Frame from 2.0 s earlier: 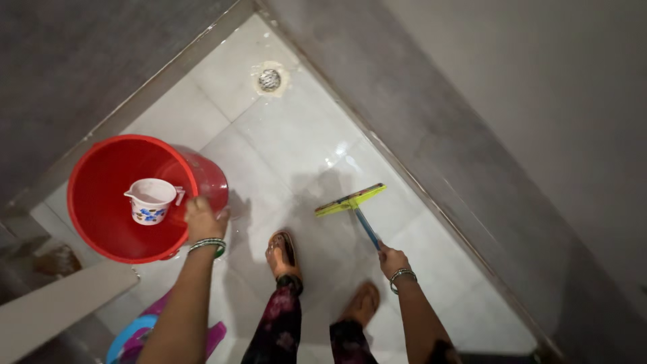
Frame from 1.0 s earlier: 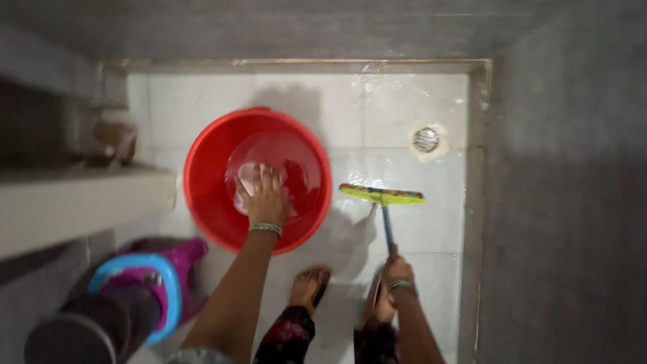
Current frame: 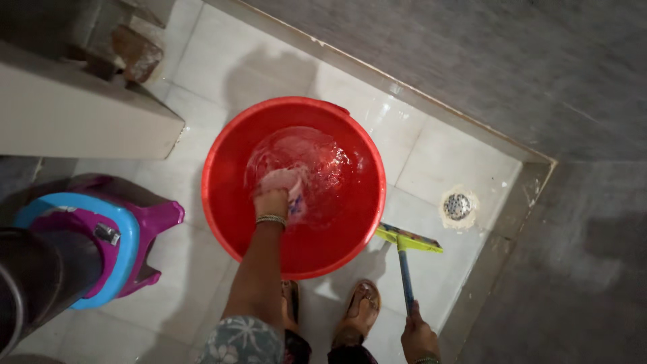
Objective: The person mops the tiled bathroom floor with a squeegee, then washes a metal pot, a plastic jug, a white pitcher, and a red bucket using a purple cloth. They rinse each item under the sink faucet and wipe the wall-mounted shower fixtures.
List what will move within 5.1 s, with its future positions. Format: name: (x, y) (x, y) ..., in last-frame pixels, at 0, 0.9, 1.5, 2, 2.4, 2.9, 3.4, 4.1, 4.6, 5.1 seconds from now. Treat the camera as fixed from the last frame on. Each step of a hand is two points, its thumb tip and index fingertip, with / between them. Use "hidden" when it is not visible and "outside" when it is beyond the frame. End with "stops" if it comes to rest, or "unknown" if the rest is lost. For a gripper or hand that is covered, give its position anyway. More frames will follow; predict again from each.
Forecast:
red plastic bucket: (293, 188) (293, 188) (293, 188) (292, 177) (271, 196) (296, 221) (298, 220) (259, 229) (248, 172) (222, 111)
white floral plastic mug: (283, 190) (227, 77) (341, 219) (324, 225) (279, 214) (230, 200) (252, 167) (233, 158) (152, 137) (158, 124)
green squeegee with blue handle: (402, 243) (393, 247) (402, 264) (384, 256) (374, 286) (400, 255) (393, 258) (376, 235) (420, 281) (409, 290)
left hand: (281, 198)/(283, 196) (177, 67)/(180, 54) (325, 247)/(331, 247) (334, 255)/(335, 251) (297, 250)/(296, 240) (240, 223)/(226, 211) (274, 158)/(250, 168) (242, 167)/(217, 162) (153, 134)/(148, 147) (194, 119)/(173, 132)
right hand: (408, 320)/(415, 301) (401, 311)/(405, 297) (415, 332)/(419, 316) (400, 329)/(405, 312) (402, 358)/(406, 338) (415, 332)/(422, 312) (403, 329)/(412, 312) (396, 315)/(403, 296) (420, 359)/(431, 344) outside/(414, 355)

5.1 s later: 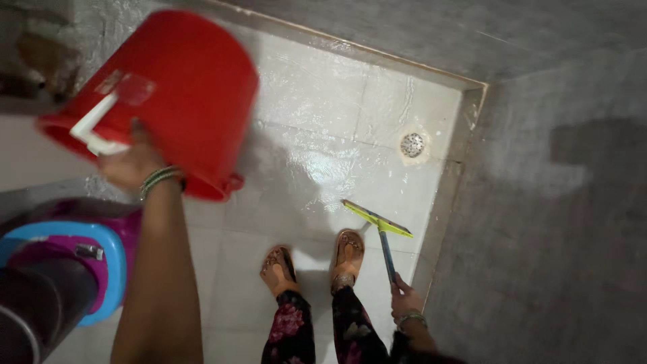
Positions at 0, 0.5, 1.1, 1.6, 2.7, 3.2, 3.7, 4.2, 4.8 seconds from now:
red plastic bucket: (162, 103) (233, 100) (292, 97) (292, 94) (290, 98) stops
white floral plastic mug: (99, 131) (293, 136) (344, 146) (344, 144) (344, 143) stops
green squeegee with blue handle: (380, 223) (383, 163) (403, 222) (424, 169) (418, 102) (440, 139) (461, 171) (444, 152) (422, 141)
left hand: (134, 119)/(117, 136) (309, 154)/(302, 144) (333, 175)/(340, 156) (337, 170)/(336, 157) (333, 173)/(334, 158) stops
right hand: (393, 282)/(394, 273) (364, 214)/(369, 208) (414, 296)/(416, 281) (423, 237)/(428, 225) (431, 166)/(428, 149) (460, 205)/(456, 187) (442, 167)/(438, 165) (423, 186)/(419, 185) (460, 201)/(454, 189)

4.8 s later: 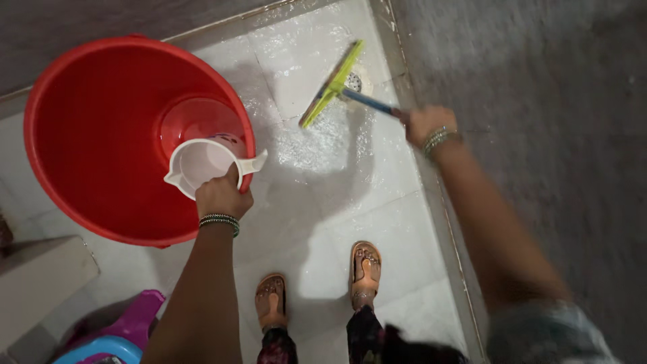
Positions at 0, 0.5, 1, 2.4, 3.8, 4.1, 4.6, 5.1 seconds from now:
red plastic bucket: (139, 142) (147, 138) (147, 137) (164, 139) stops
white floral plastic mug: (204, 168) (210, 165) (208, 166) (221, 152) stops
green squeegee with blue handle: (336, 87) (418, 264) (378, 132) hidden hidden hidden hidden hidden
right hand: (412, 128)/(402, 118) (378, 239)/(379, 234) (371, 141)/(360, 146) outside unknown

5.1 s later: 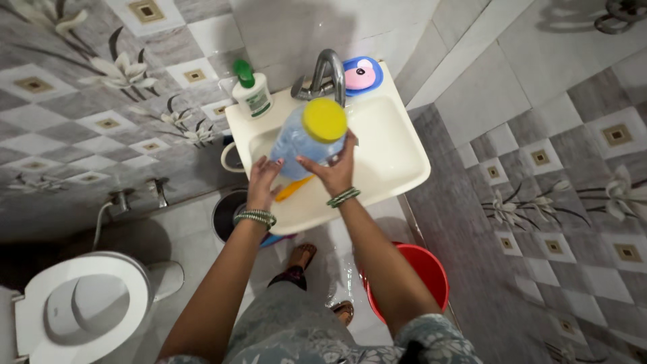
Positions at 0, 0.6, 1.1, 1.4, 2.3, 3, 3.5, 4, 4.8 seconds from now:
purple loofah with white scrubber: hidden hidden hidden hidden (493, 133) (302, 278) (270, 240) (218, 257) (218, 257)
small grey bucket: (233, 214) (233, 214) (233, 214) (233, 214) (233, 214) (233, 214) (245, 218) (210, 241) (208, 262)
purple and blue plastic stool: (271, 238) (271, 238) (271, 238) (271, 238) (271, 238) (271, 238) (271, 238) (254, 214) (259, 215)
left hand: (280, 162)/(265, 157) (329, 160)/(287, 124) (331, 156)/(311, 131) (327, 158)/(311, 131) (333, 167)/(305, 125) (293, 271)/(293, 269) (241, 240)/(227, 249) (201, 268)/(190, 266) (197, 292)/(191, 292)
right hand: (299, 161)/(336, 126) (425, 132)/(433, 116) (384, 136)/(381, 129) (380, 142)/(377, 140) (538, 127)/(516, 118) (302, 298)/(302, 259) (270, 237)/(285, 229) (283, 223)/(289, 220) (277, 228)/(287, 227)

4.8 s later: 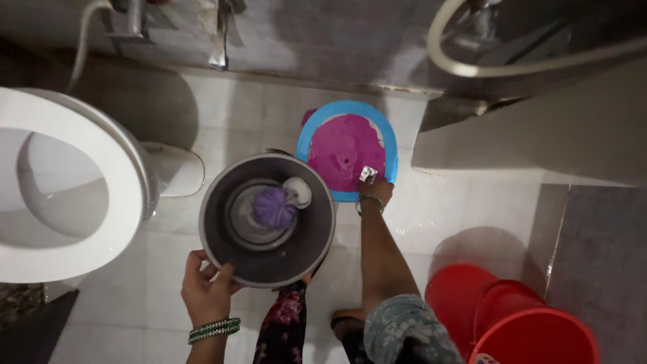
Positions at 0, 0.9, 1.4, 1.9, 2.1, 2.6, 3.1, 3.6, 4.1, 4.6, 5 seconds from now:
purple loofah with white scrubber: (276, 206) (276, 206) (276, 206) (276, 206) (276, 206) (276, 206) (276, 206) hidden outside stops
small grey bucket: (267, 220) (294, 240) (350, 251) outside outside hidden hidden hidden outside outside outside
purple and blue plastic stool: (347, 151) (405, 248) (414, 257) stops
small silver sachet: (368, 175) (430, 285) (430, 272) outside outside hidden hidden hidden hidden hidden hidden
left hand: (228, 265)/(217, 258) (252, 274)/(241, 264) (296, 274)/(287, 260) (378, 337)/(367, 312) outside unknown
right hand: (361, 180)/(374, 186) (421, 268)/(426, 284) (429, 262)/(430, 272) outside outside unknown

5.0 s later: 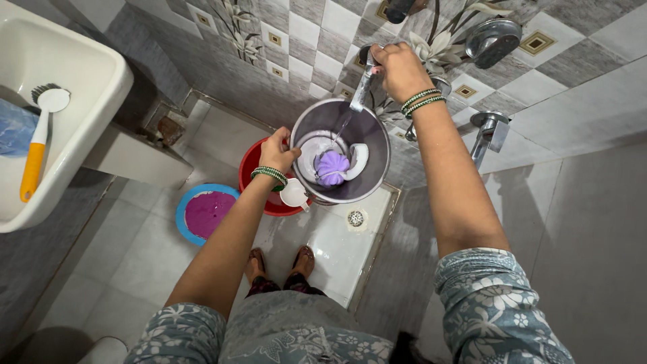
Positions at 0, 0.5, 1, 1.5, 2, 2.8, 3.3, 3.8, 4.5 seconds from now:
purple loofah with white scrubber: (334, 168) (334, 168) (265, 182) (188, 197) (173, 177) (137, 186) (169, 94) (67, 211) (103, 191)
small grey bucket: (340, 152) (313, 167) (260, 190) (161, 180) (144, 163) (79, 146) (89, 144) outside (124, 147)
left hand: (297, 151)/(291, 142) (274, 159)/(265, 152) (214, 187)/(204, 190) (107, 191)/(100, 187) (59, 187)/(53, 180) (15, 178)/(1, 171) (10, 184)/outside outside (69, 167)/(27, 145)
right hand: (381, 68)/(375, 47) (343, 97)/(359, 110) (224, 183)/(233, 162) (185, 192)/(184, 171) (176, 189)/(176, 161) (137, 182)/(137, 141) (156, 127)/(140, 93) (64, 204)/(68, 183) (114, 216)/(104, 187)

